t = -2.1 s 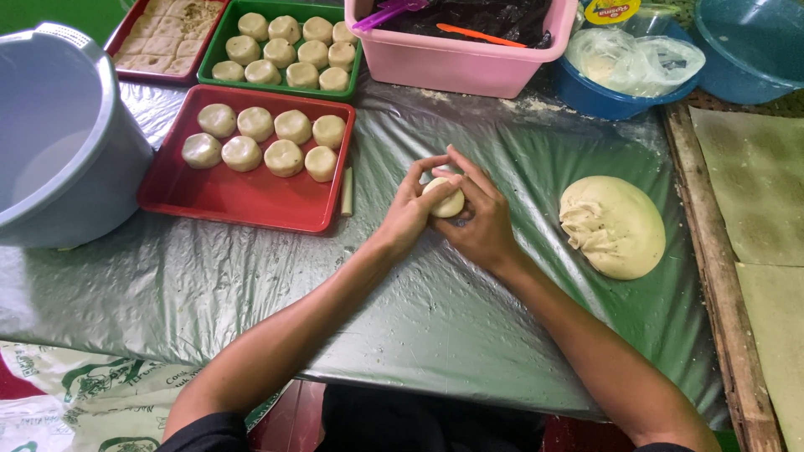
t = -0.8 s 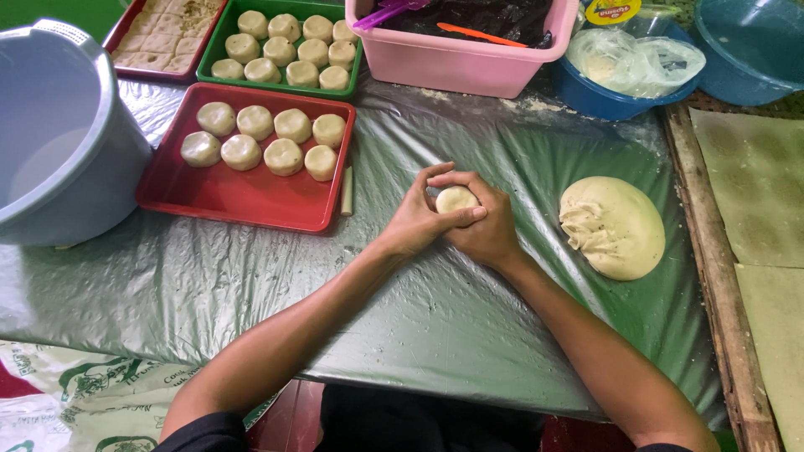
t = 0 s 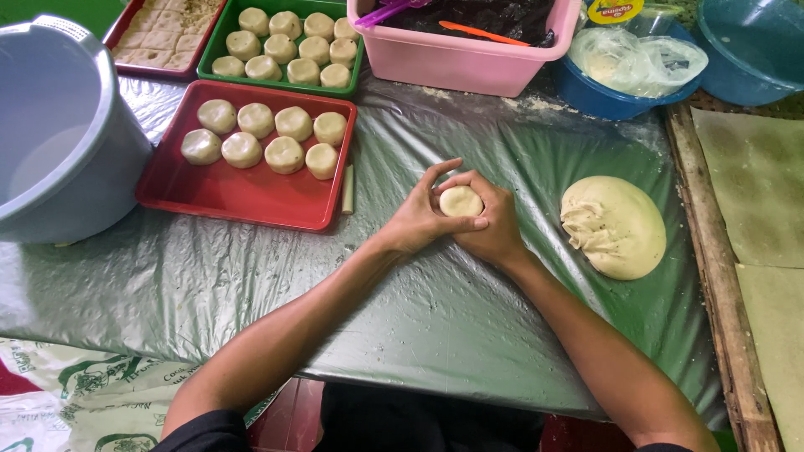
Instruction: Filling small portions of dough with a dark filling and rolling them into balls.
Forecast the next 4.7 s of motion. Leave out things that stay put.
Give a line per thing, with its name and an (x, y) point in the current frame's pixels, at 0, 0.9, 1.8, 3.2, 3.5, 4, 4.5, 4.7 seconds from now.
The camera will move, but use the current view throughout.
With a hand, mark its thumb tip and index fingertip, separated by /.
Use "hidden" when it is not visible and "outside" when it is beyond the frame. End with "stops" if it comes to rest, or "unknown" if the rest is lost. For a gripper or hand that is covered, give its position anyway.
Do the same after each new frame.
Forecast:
small round dough ball: (461, 203) (457, 178) (208, 152) (201, 171) stops
left hand: (481, 227)/(459, 157) (420, 161)/(433, 157) (455, 233)/(463, 228) (453, 223)/(466, 191) (512, 227)/(511, 208) (570, 254)/(571, 237) (606, 245)/(594, 168) (632, 244)/(601, 182)
right hand: (438, 208)/(437, 188) (455, 198)/(446, 160) (212, 179)/(193, 140) (331, 214)/(310, 194) (525, 201)/(514, 167) (673, 217)/(678, 191) (635, 170)/(628, 161) (622, 174)/(623, 165)

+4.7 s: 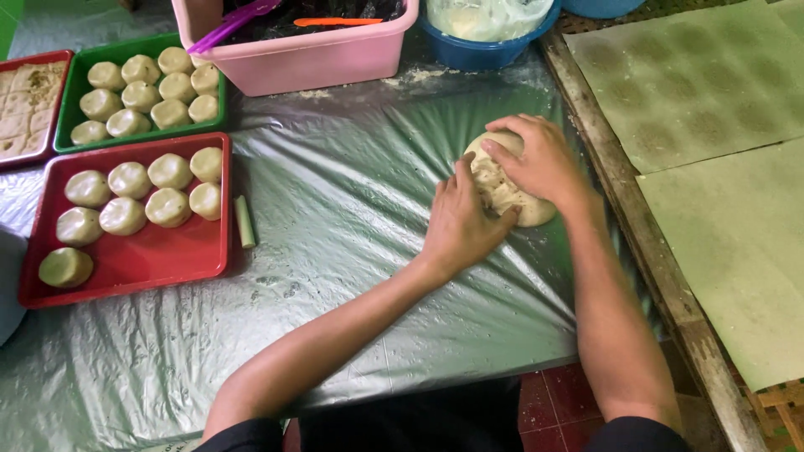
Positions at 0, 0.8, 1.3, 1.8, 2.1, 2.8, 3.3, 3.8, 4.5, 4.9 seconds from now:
small portion of pale dough: hidden hidden hidden hidden hidden (500, 181) (505, 181) (509, 174) (521, 155) (494, 162)
left hand: (514, 212)/(474, 161) (476, 158)/(470, 159) (490, 174)/(485, 165) (489, 201)/(483, 153) (495, 217)/(488, 149) (501, 215)/(468, 143) (494, 216)/(472, 146) (492, 217)/(479, 157) (495, 212)/(480, 161) (461, 189)/(475, 148)
right hand: (493, 147)/(493, 137) (487, 164)/(500, 158) (490, 180)/(503, 155) (493, 170)/(497, 157) (508, 164)/(499, 156) (497, 205)/(496, 166) (497, 199)/(495, 176) (494, 190)/(499, 177) (509, 160)/(502, 145) (487, 171)/(477, 147)

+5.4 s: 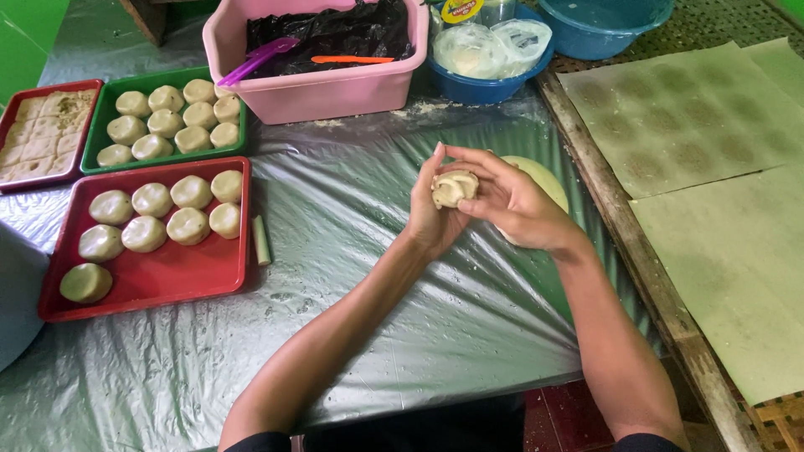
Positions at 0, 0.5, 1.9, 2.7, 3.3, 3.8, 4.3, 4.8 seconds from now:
small portion of pale dough: (455, 188) (455, 187) (460, 197) (454, 184) (455, 190) (458, 198) (456, 196) (464, 203)
left hand: (433, 149)/(486, 163) (476, 153)/(480, 177) (479, 175)/(481, 195) (480, 173)/(482, 176) (478, 188)/(478, 184) (479, 180)/(477, 196) (481, 182)/(477, 197) (471, 170)/(473, 200)
right hand: (460, 208)/(447, 149) (457, 212)/(457, 164) (503, 198)/(502, 189) (482, 194)/(477, 147) (485, 209)/(498, 196) (505, 208)/(499, 201) stops

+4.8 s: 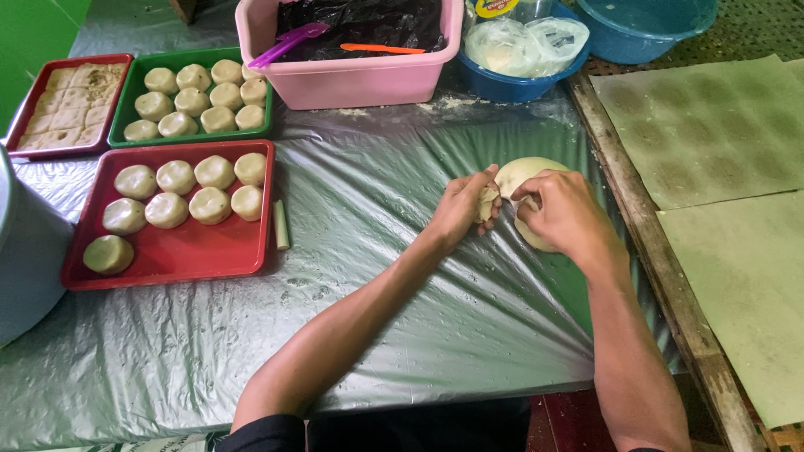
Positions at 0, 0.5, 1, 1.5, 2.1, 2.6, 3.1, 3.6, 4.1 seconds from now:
small portion of pale dough: (485, 201) (478, 190) (475, 187) (474, 188) (471, 188) (438, 178) (356, 213) (417, 203) (412, 218)
left hand: (495, 168)/(495, 198) (504, 180)/(496, 205) (504, 178)/(490, 199) (499, 180)/(503, 174) (495, 165)/(500, 188) (469, 149)/(466, 181) (346, 160)/(359, 210) (312, 165)/(422, 184) (327, 165)/(389, 155)
right hand: (525, 210)/(520, 204) (527, 188)/(522, 183) (515, 171)/(517, 158) (520, 175)/(514, 160) (495, 194)/(490, 160) (494, 180)/(499, 150) (401, 203)/(401, 176) (379, 181)/(384, 185) (407, 177)/(398, 199)

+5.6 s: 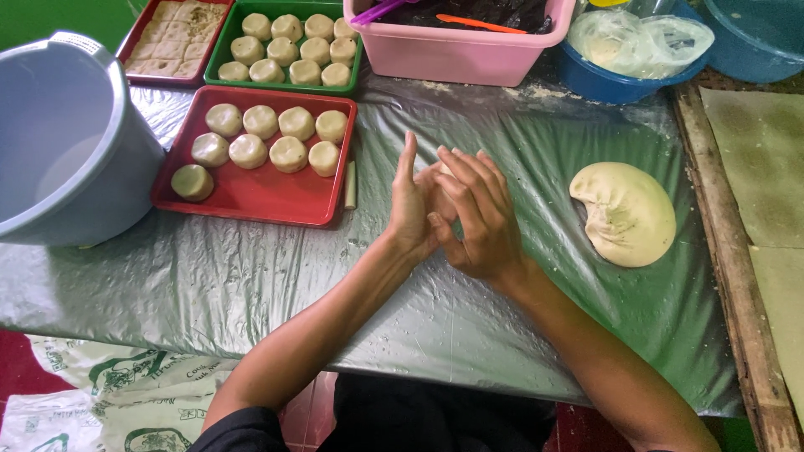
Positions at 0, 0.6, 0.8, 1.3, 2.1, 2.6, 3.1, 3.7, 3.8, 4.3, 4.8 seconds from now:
small portion of pale dough: (448, 178) (460, 211) (439, 228) (428, 207) (442, 209) (521, 211) (492, 210) (461, 209) (458, 205) (462, 180) (462, 172)
left hand: (405, 134)/(470, 161) (409, 131)/(481, 134) (396, 144)/(467, 128) (378, 143)/(396, 93) (414, 152)/(401, 108) (536, 251)/(514, 154) (482, 170)/(439, 106) (460, 166)/(440, 104) (451, 156)/(432, 110) (476, 153)/(486, 198) (455, 142)/(482, 173)
right hand: (429, 212)/(432, 175) (445, 204)/(444, 208) (403, 262)/(413, 195) (431, 227)/(437, 152) (450, 204)/(432, 151) (554, 150)/(527, 103) (526, 169)/(476, 117) (488, 185)/(435, 158) (489, 185)/(441, 152) (483, 186)/(489, 118) (450, 195)/(459, 151)

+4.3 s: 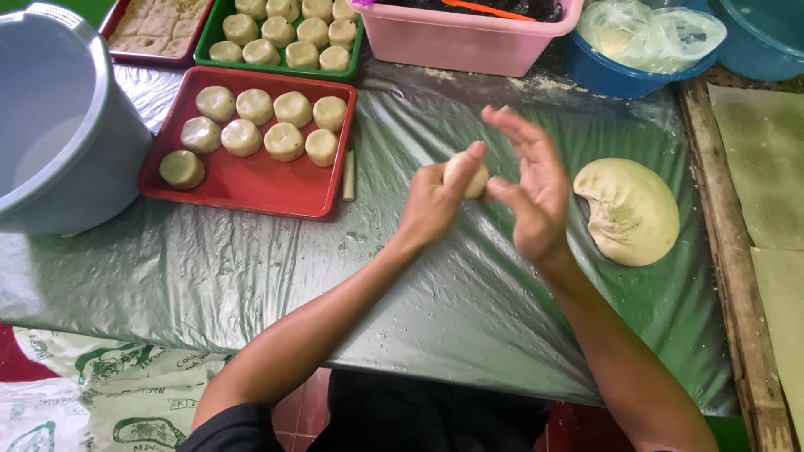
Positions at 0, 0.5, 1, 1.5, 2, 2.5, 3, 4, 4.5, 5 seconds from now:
small portion of pale dough: (466, 176) (466, 167) (476, 184) (482, 180) (477, 192) (485, 188) (468, 175) (453, 183) stops
left hand: (481, 148)/(490, 195) (460, 136)/(485, 169) (500, 184)/(488, 193) (494, 181)/(473, 144) (490, 173)/(465, 136) (501, 210)/(474, 140) (502, 200)/(487, 165) (486, 206)/(472, 191) (490, 208)/(473, 194) (491, 198)/(477, 186)
right hand: (489, 183)/(497, 111) (452, 191)/(463, 145) (444, 201)/(451, 141) (452, 195)/(474, 120) (448, 202)/(453, 174) (457, 194)/(463, 176) (461, 185)/(459, 148) (446, 199)/(441, 168) (445, 199)/(441, 170) (448, 197)/(448, 158)

